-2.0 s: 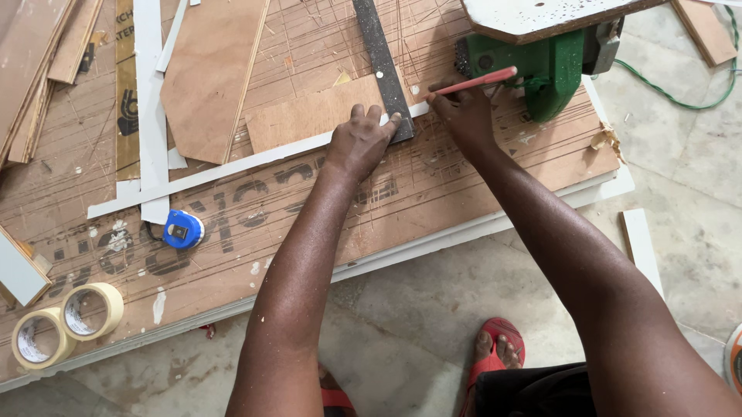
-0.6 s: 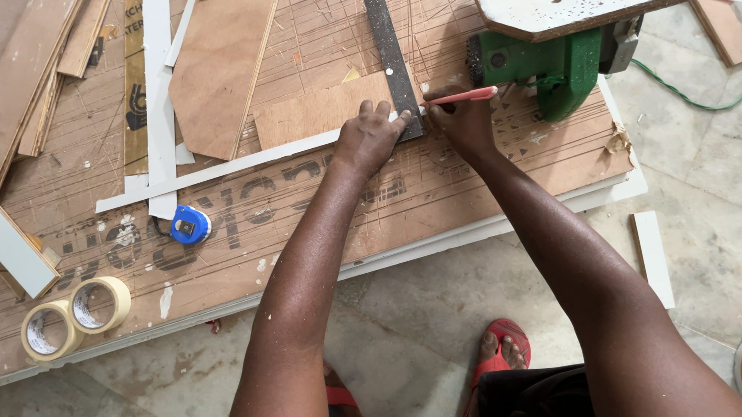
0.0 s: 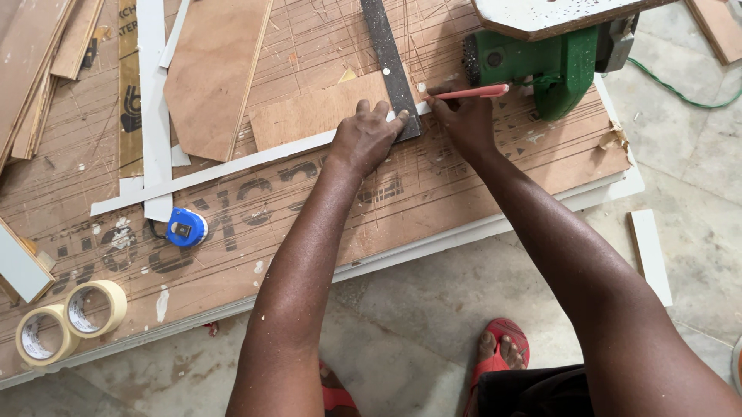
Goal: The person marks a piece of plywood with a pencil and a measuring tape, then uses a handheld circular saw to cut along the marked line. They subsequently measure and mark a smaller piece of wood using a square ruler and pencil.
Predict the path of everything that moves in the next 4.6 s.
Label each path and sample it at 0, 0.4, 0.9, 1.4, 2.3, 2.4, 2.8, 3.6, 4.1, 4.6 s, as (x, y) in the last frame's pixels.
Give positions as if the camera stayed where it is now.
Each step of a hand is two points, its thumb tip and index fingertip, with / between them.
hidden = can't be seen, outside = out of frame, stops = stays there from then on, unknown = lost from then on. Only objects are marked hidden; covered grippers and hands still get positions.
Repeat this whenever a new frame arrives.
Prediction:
red pencil: (470, 93) (463, 95) (458, 98) (459, 96) (457, 97) (459, 97) (454, 101) (455, 96) (452, 95) (461, 91)

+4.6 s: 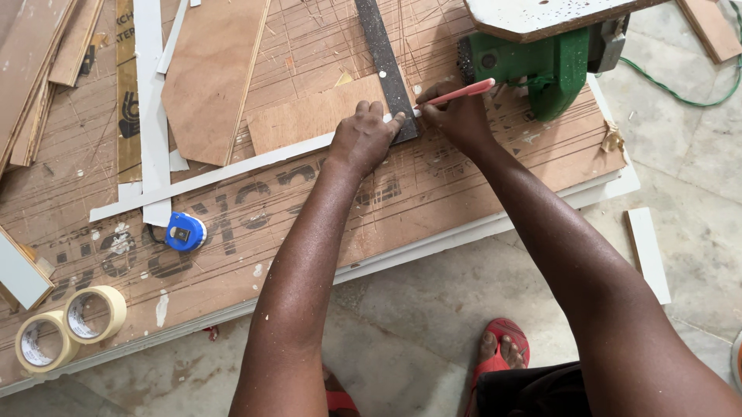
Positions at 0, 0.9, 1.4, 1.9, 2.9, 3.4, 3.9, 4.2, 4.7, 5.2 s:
red pencil: (457, 94) (470, 98) (446, 143) (437, 152) (408, 171) (166, 197) (132, 250) stops
black try square: (386, 66) (385, 76) (367, 90) (268, 22) (259, 26) stops
small rectangular plywood piece: (326, 114) (326, 114) (326, 114) (326, 114) (326, 114) (326, 114) (330, 131) (365, 112) (444, 99) (388, 96)
long narrow white laminate strip: (261, 161) (261, 161) (261, 161) (261, 161) (261, 161) (261, 161) (240, 175) (261, 170) (273, 168) (264, 180)
left hand: (383, 126)/(401, 114) (375, 131)/(392, 117) (363, 161)/(357, 133) (267, 93)/(266, 67) (320, 192)/(301, 172) (171, 218)/(180, 203) (227, 202)/(211, 176) (235, 192)/(237, 171) (237, 183)/(237, 174) (315, 190)/(310, 166)
right hand: (421, 107)/(423, 103) (437, 97)/(430, 98) (445, 132)/(442, 111) (439, 147)/(435, 121) (404, 156)/(395, 138) (342, 154)/(323, 89) (379, 162)/(367, 102) (402, 155)/(415, 99) (467, 155)/(503, 86) (416, 150)/(455, 116)

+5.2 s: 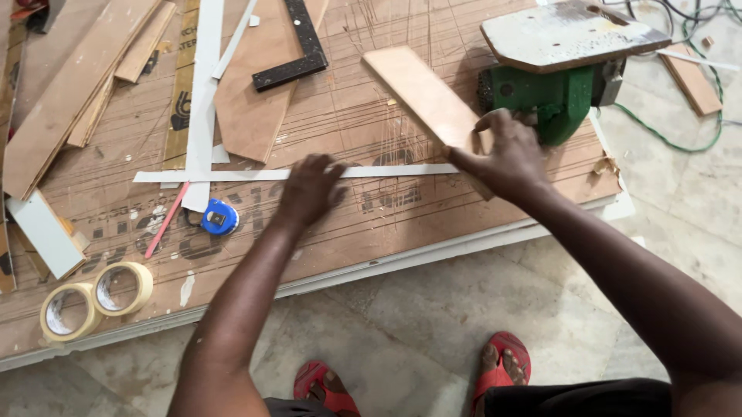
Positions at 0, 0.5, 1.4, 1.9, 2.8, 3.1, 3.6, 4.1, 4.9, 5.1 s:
small rectangular plywood piece: (429, 107) (399, 121) (400, 119) (404, 127) (403, 119) (403, 120) (403, 129) (404, 127) (415, 116) (413, 116)
left hand: (345, 188)/(343, 166) (370, 154)/(361, 148) (417, 156)/(406, 115) (421, 177)/(400, 120) (428, 171)/(404, 107) (431, 170)/(401, 108) (431, 176)/(400, 110) (428, 170)/(397, 114) (438, 165)/(422, 102) (433, 168)/(417, 106)
right hand: (447, 157)/(482, 131) (409, 175)/(442, 153) (403, 187)/(426, 146) (436, 203)/(433, 142) (434, 194)/(436, 145) (437, 185)/(436, 147) (419, 100)/(408, 93) (419, 88)/(425, 85) (442, 152)/(450, 122) (440, 156)/(449, 125)

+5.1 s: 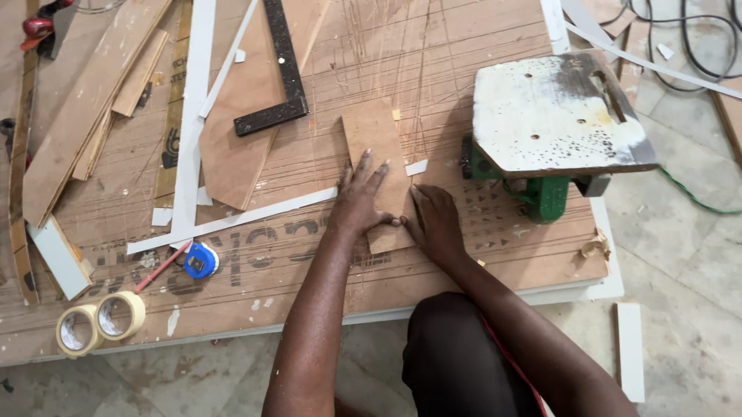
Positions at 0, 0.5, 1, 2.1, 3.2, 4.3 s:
green handheld circular saw: (547, 139) (547, 139) (547, 139) (547, 139) (576, 142) (456, 189)
left hand: (399, 225)/(388, 158) (404, 228)/(390, 159) (401, 229)/(387, 159) (398, 229)/(385, 165) (392, 223)/(390, 152) (388, 210)/(390, 144)
right hand: (403, 218)/(413, 188) (409, 216)/(418, 190) (409, 215)/(417, 189) (423, 218)/(425, 198) (624, 194)/(626, 185) (475, 221)/(475, 195)

